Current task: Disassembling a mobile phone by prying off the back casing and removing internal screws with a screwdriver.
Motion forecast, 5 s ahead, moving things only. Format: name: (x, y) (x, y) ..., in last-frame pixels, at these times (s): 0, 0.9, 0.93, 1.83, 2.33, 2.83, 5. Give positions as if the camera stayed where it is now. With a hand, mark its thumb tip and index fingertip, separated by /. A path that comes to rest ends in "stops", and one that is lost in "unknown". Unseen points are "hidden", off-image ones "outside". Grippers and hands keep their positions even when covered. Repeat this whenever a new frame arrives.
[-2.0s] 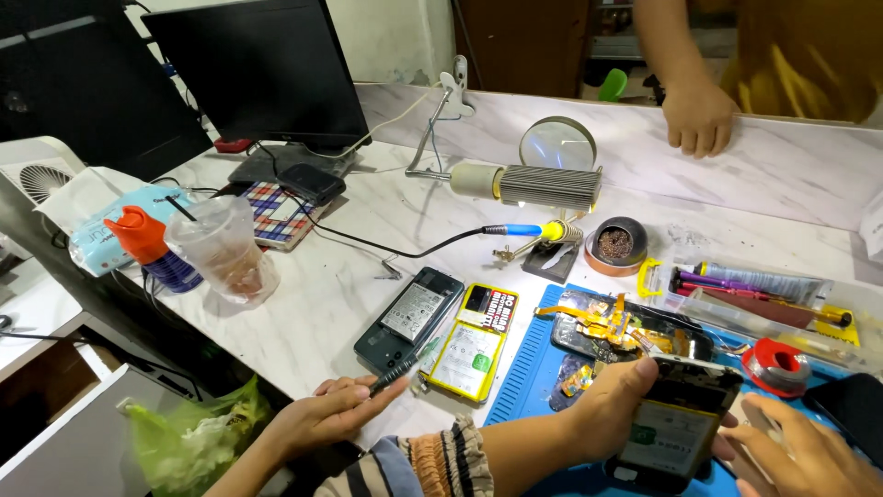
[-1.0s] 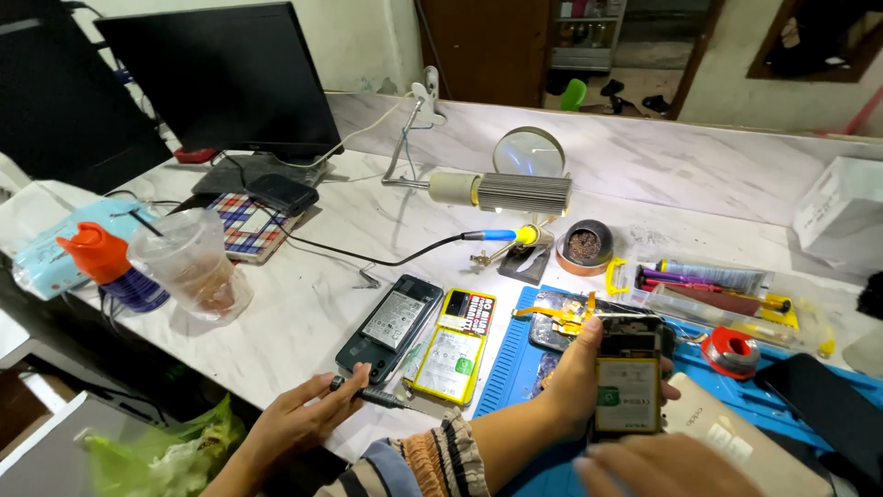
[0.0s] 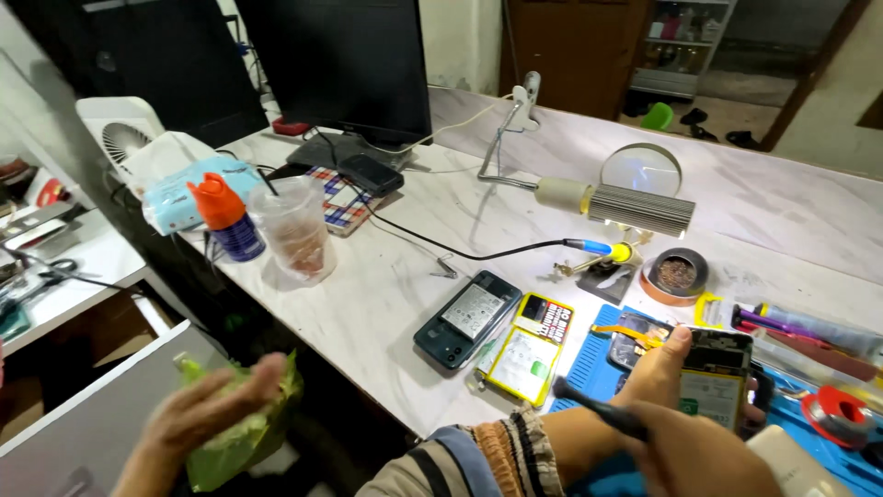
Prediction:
opened phone with yellow-edged battery and green sticker: (712, 384) (571, 345) (566, 346) (636, 353) stops
gold Oppo back cover: (797, 467) (797, 467) (797, 467) (696, 408) (583, 349) (648, 374) (648, 374)
dark precision screwdriver: (602, 410) outside outside outside outside outside outside
opened black phone stacked on a red pack: hidden hidden hidden (321, 328) (321, 328) (514, 372) outside
left hand: (293, 387)/(329, 377) (574, 314)/(558, 302) (571, 316)/(555, 299) (654, 433)/(677, 390) (554, 359)/(551, 323) (484, 399)/(515, 384) unknown
right hand: (629, 412)/(625, 408) outside outside outside outside outside outside

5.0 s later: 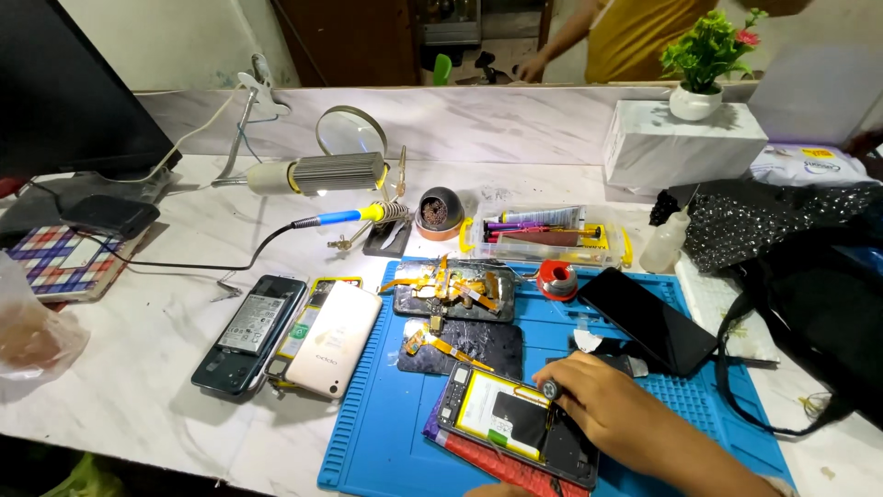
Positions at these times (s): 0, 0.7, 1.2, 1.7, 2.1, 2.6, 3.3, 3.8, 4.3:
dark precision screwdriver: (550, 396) (589, 376) (618, 350) (578, 355) (576, 357) (575, 358) (566, 361) stops
right hand: (559, 392)/(535, 388) (565, 365)/(563, 381) (608, 336)/(595, 363) (567, 366)/(584, 387) (568, 369)/(585, 389) (565, 369)/(585, 391) (561, 374)/(572, 389) (562, 374)/(570, 382) (561, 373)/(577, 389)

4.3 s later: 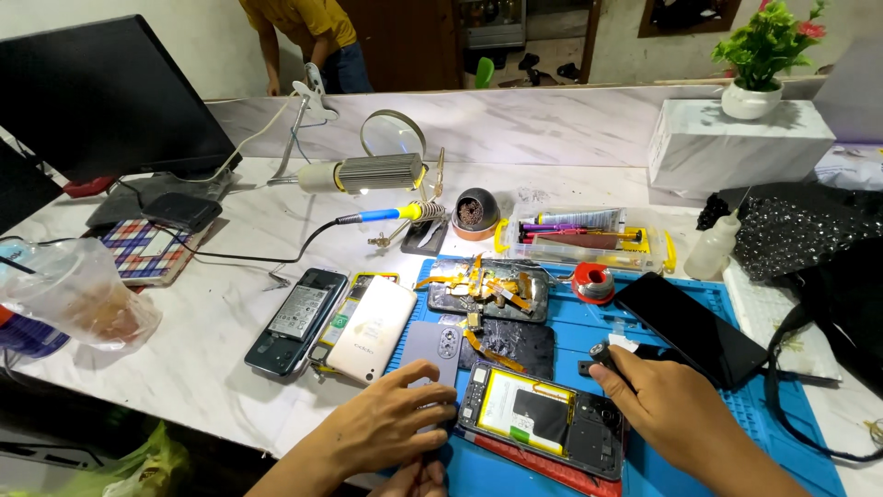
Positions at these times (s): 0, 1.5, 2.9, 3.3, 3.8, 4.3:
dark precision screwdriver: (603, 359) (624, 353) (627, 370) (623, 371) (622, 365) (597, 375)
left hand: (443, 435)/(440, 435) (425, 407)/(426, 409) (557, 374)/(552, 338) (560, 375)/(551, 342) (559, 371)/(555, 349) (550, 401)/(565, 403)
right hand: (595, 371)/(612, 388) (602, 372)/(607, 359) (601, 384)/(680, 347) (596, 386)/(671, 345) (596, 383)/(663, 330) (582, 396)/(604, 332)

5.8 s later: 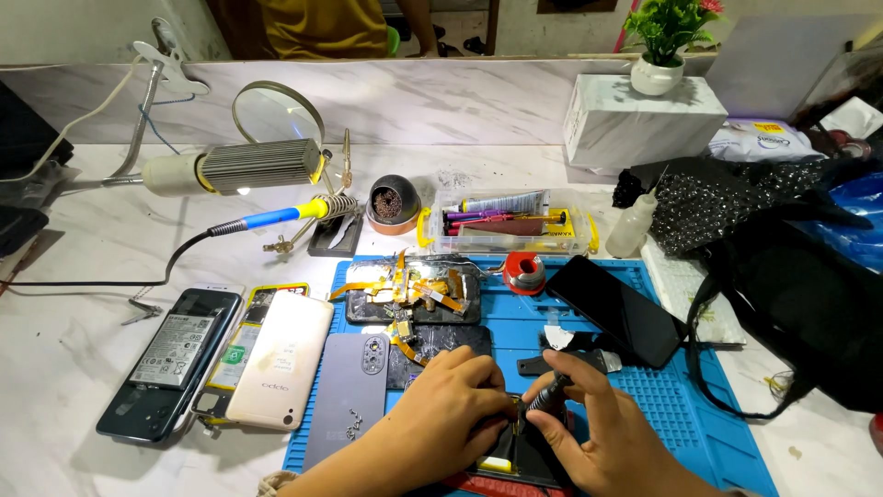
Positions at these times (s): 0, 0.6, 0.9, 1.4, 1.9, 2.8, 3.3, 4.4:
dark precision screwdriver: (549, 395) (546, 395) (543, 404) (542, 412) (547, 419) (546, 416) (533, 423) (582, 412)
left hand: (505, 421)/(516, 419) (505, 420)/(515, 418) (503, 422)/(517, 420) (444, 361)/(457, 359) (356, 464)/(364, 451) (487, 344)/(489, 350) (491, 377)/(497, 383) (512, 398)/(515, 404)
right hand: (536, 419)/(547, 352) (535, 422)/(547, 354) (530, 430)/(539, 368) (547, 439)/(531, 372) (551, 441)/(527, 384) (544, 430)/(528, 379) (530, 441)/(524, 395) (565, 430)/(630, 386)

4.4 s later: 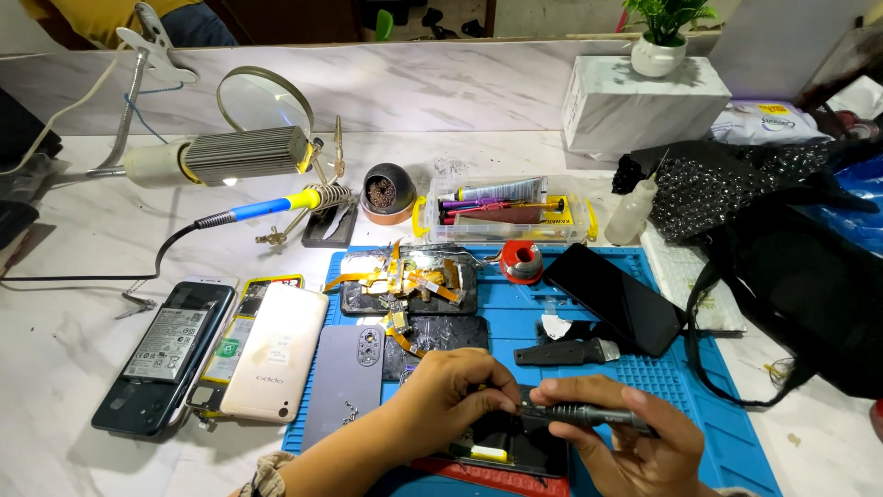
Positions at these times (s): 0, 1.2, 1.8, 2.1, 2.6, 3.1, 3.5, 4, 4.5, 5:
dark precision screwdriver: (582, 414) (539, 456) (544, 463) (547, 474) (548, 466) (549, 455) (640, 444) (647, 456) (647, 449) (641, 448)
left hand: (511, 397)/(514, 403) (475, 369)/(478, 364) (338, 411)/(348, 401) (344, 410)/(346, 407) (374, 403)/(376, 395) (509, 392)/(512, 393) (536, 402)/(533, 410) (542, 415)/(538, 416) (534, 425)/(540, 385) (547, 431)/(544, 390)
right hand: (565, 432)/(632, 389) (538, 489)/(534, 408) outside/(540, 436) outside/(546, 452) (536, 492)/(541, 430) (539, 479)/(541, 422) (608, 479)/(691, 415) (640, 475)/(606, 421) (603, 455)/(620, 416) (615, 448)/(595, 417)

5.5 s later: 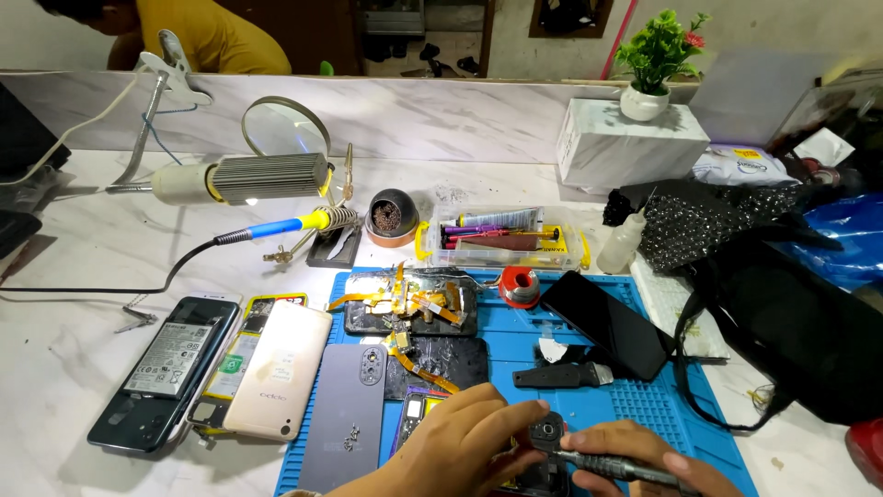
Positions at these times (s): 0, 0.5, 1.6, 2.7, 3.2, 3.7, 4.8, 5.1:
dark precision screwdriver: (618, 468) (613, 471) (600, 454) (598, 449) (596, 452) (586, 452) (571, 459) (574, 455)
left hand: (545, 454)/(544, 410) (542, 451)/(548, 416) (532, 483)/(516, 478) (525, 476)/(512, 477) (526, 485)/(514, 480) (384, 428)/(415, 397) (336, 440)/(347, 429) (337, 432)/(343, 428)
right hand: (640, 459)/(583, 440) (580, 486)/(596, 443) (573, 458)/(624, 414) (573, 456)/(626, 408) (568, 458)/(617, 412) (571, 464)/(578, 430) (552, 476)/(563, 427) (553, 469)/(571, 422)

